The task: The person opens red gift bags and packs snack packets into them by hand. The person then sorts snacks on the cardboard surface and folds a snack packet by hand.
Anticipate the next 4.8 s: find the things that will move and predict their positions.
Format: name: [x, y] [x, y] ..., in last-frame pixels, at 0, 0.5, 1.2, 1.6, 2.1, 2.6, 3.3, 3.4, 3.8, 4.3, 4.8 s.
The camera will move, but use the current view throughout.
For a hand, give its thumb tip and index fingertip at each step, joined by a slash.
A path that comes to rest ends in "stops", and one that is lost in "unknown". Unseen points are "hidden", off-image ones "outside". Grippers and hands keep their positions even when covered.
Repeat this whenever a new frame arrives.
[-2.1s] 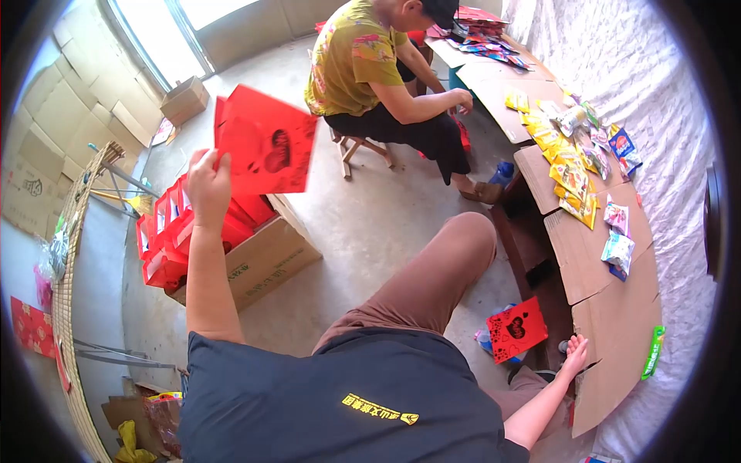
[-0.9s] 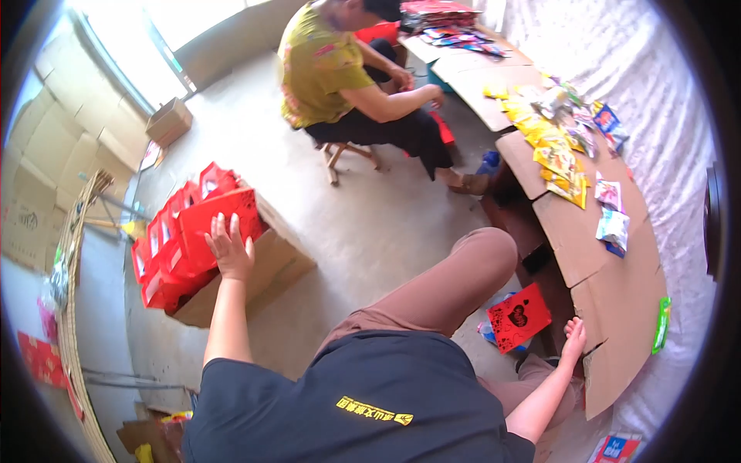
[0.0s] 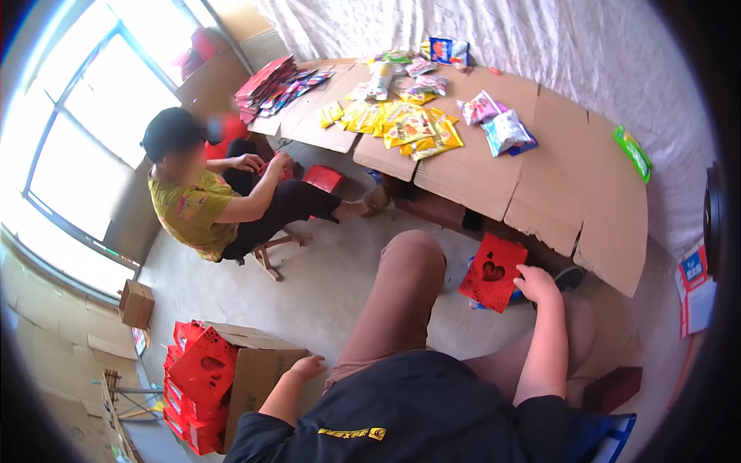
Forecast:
long green snack packet: [632, 153] [632, 153] [632, 153] [632, 153] [632, 153] [632, 153] [632, 153] [628, 148] [611, 140] [484, 88] [515, 122]
pink snack packet: [479, 109] [479, 109] [479, 109] [479, 109] [479, 109] [479, 109] [479, 109] [479, 109] [479, 109] [477, 108] [509, 149]
white and light blue snack packet: [505, 132] [505, 132] [505, 132] [505, 132] [505, 132] [505, 132] [505, 132] [507, 135] [508, 134] [507, 133] [531, 160]
dark blue snack packet: [524, 141] [524, 141] [524, 141] [524, 141] [524, 141] [524, 141] [524, 141] [524, 141] [524, 141] [522, 137] [549, 148]
small purple snack packet: hidden hidden hidden hidden hidden hidden [500, 108] [500, 108] [500, 108] [499, 109] [526, 136]
left hand: [327, 367]/[322, 358] [339, 358]/[342, 352] [349, 338]/[354, 329] [361, 339]/[363, 327] [370, 360]/[367, 352] [379, 254]/[371, 233] [504, 157]/[492, 124] [505, 156]/[493, 123] [506, 155]/[493, 123] [499, 154]/[492, 123] [497, 148]/[500, 127]
right hand: [517, 280]/[520, 267] [526, 283]/[530, 271] [523, 284]/[527, 272] [521, 275]/[523, 264] [520, 232]/[524, 227] [606, 230]/[617, 218] [632, 171]/[644, 151] [633, 166]/[644, 146] [617, 155]/[626, 135] [503, 99]/[501, 81] [533, 123]/[523, 102]

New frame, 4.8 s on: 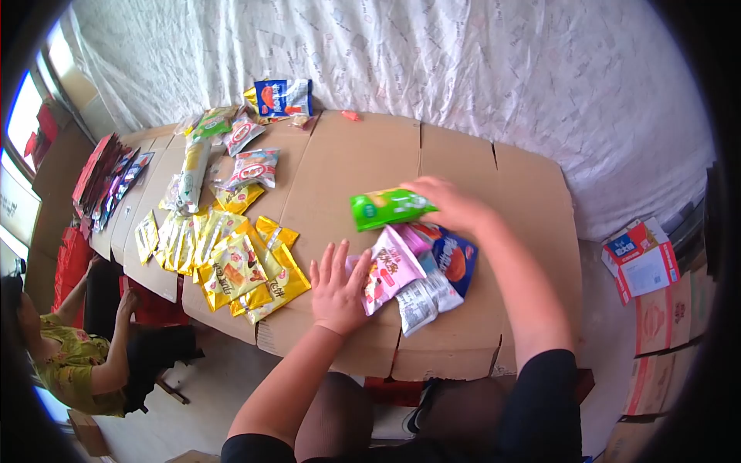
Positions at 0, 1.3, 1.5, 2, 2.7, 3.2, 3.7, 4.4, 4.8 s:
long green snack packet: [391, 208] [407, 120] [377, 118] [320, 104] [265, 152] [257, 159] [284, 192] [440, 197] [466, 214]
white and blue shrimp flakes packet: [252, 169] [252, 169] [252, 169] [252, 169] [252, 169] [232, 213] [234, 236] stops
pink snack packet: [388, 269] [391, 264] [391, 263] [388, 263] [374, 279] [376, 289] [387, 266] [377, 258] [377, 258]
white and light blue snack packet: [426, 297] [418, 305] [418, 303] [412, 307] [399, 318] [397, 324] [421, 300] stops
dark blue snack packet: [453, 257] [453, 259] [430, 234] [442, 243] [458, 257] stops
small red sausage snack: [351, 115] [351, 115] [342, 113] [310, 225] stops
flat yellow snack packet: [233, 270] [233, 270] [233, 270] [233, 270] [233, 270] [233, 270] [233, 270] [233, 270] [207, 318]
left hand: [368, 283]/[369, 252] [376, 286]/[360, 249] [379, 286]/[361, 251] [378, 289]/[363, 248] [375, 286]/[360, 250] [373, 288]/[358, 250] [373, 287]/[357, 247] [302, 323]/[252, 293] [247, 310]/[216, 291]
right hand: [423, 218]/[405, 184] [426, 148]/[425, 117] [399, 143]/[394, 114] [346, 127]/[337, 98] [295, 165]/[279, 142] [285, 175]/[272, 150] [320, 203]/[294, 180] [470, 231]/[466, 196] [490, 256]/[496, 221]

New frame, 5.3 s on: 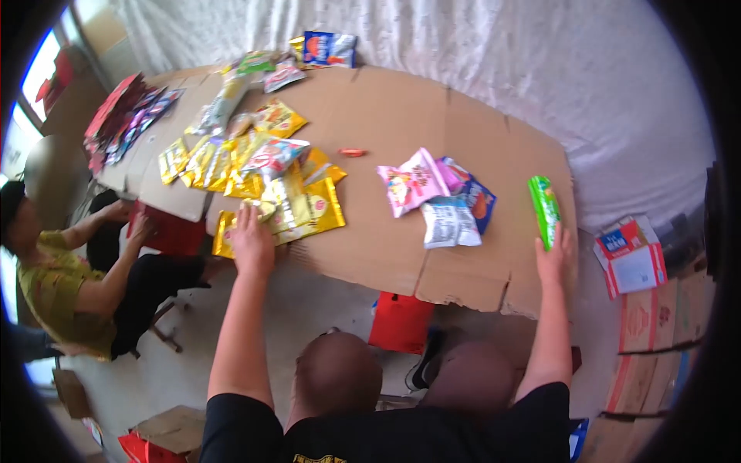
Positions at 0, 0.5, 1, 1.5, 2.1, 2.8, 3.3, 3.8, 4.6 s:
white and blue shrimp flakes packet: [276, 157] [276, 157] [282, 157] [305, 151] [410, 363] [409, 346] [435, 254] [415, 239] [412, 233]
flat yellow snack packet: [237, 231] [192, 172] [226, 177] stops
left hand: [261, 226]/[255, 209] [229, 184]/[228, 165] [275, 183]/[269, 146] [274, 161]/[295, 150] [378, 416]/[360, 358] [377, 345]/[387, 348] [414, 220]/[418, 225] [384, 204]/[389, 209] [377, 206]/[386, 202]
right hand: [542, 243]/[560, 224] [491, 251]/[496, 223] [492, 249]/[495, 221] [495, 250]/[505, 228] [472, 400]/[478, 389] [463, 351]/[468, 350] [483, 231]/[476, 242] [455, 220]/[443, 206] [432, 245]/[441, 227]

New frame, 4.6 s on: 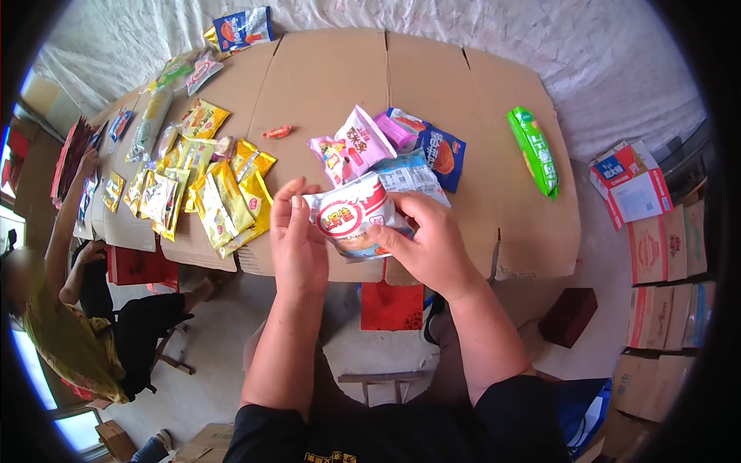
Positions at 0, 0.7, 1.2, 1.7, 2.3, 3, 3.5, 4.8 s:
white and blue shrimp flakes packet: [353, 216] [364, 232] [368, 228] [374, 215] [364, 193] [358, 171] [344, 183] [328, 226]
left hand: [294, 197]/[305, 188] [340, 223]/[338, 215] [312, 219]/[319, 213] [313, 213]/[320, 210] [296, 172]/[306, 178] [328, 160]/[321, 157] [305, 162]/[311, 164] [294, 205]/[283, 176]
right hand: [372, 232]/[383, 204] [373, 236]/[382, 214] [380, 240]/[394, 208] [417, 201]/[423, 197] [393, 195]/[402, 181] [368, 177]/[384, 158] [391, 177]/[396, 171] [372, 234]/[382, 221]

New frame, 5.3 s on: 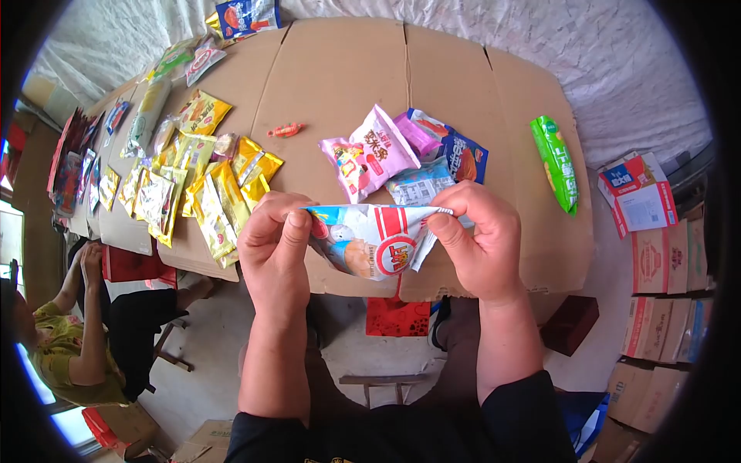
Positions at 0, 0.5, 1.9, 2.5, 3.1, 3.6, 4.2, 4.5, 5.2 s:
white and blue shrimp flakes packet: [370, 238] [358, 216] [423, 207] [431, 241] [418, 215] [422, 198] [430, 187] [428, 181] [438, 188]
left hand: [305, 208]/[314, 217] [284, 186]/[297, 196] [365, 202]/[356, 178] [369, 242]/[371, 244] [348, 226]/[358, 220] [357, 212]/[362, 202] [374, 208]/[375, 196] [371, 209]/[373, 194] [379, 211]/[382, 203]
right hand: [427, 216]/[438, 221] [399, 220]/[412, 221] [472, 180]/[474, 195] [512, 409]/[531, 391] outside/[514, 428] [539, 443]/[536, 404] [523, 413]/[527, 401] [497, 377]/[515, 357] [468, 182]/[463, 162]

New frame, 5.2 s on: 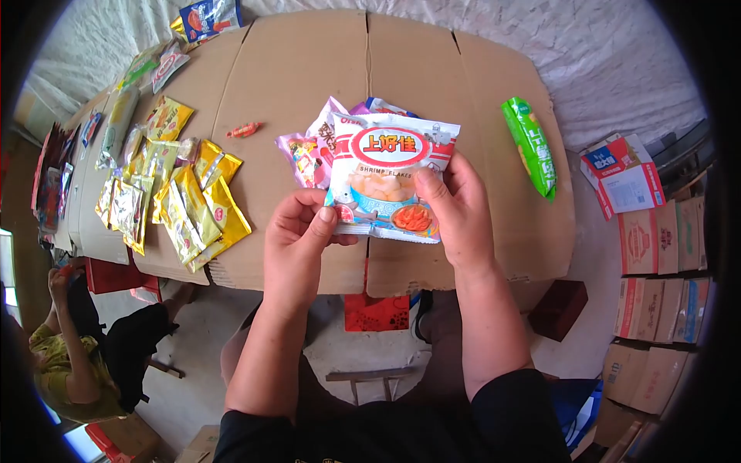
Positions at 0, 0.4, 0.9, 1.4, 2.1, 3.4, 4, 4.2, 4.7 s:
white and blue shrimp flakes packet: [388, 177] [391, 179] [352, 229] [389, 177] [383, 176] [380, 195] [383, 210] [377, 210] [342, 146]
left hand: [326, 206]/[332, 198] [333, 209]/[329, 197] [355, 244]/[381, 236] [323, 207]/[348, 188] [326, 203]/[335, 191] [327, 207]/[323, 197] [311, 201]/[318, 196] [308, 197]/[311, 194] [272, 194]/[274, 191]
right hand: [418, 169]/[416, 148] [432, 162]/[420, 148] [395, 222]/[392, 141] [421, 172]/[447, 125] [436, 161]/[434, 148] [431, 169]/[430, 149] [424, 162]/[421, 164] [426, 161]/[416, 155] [412, 173]/[394, 152]

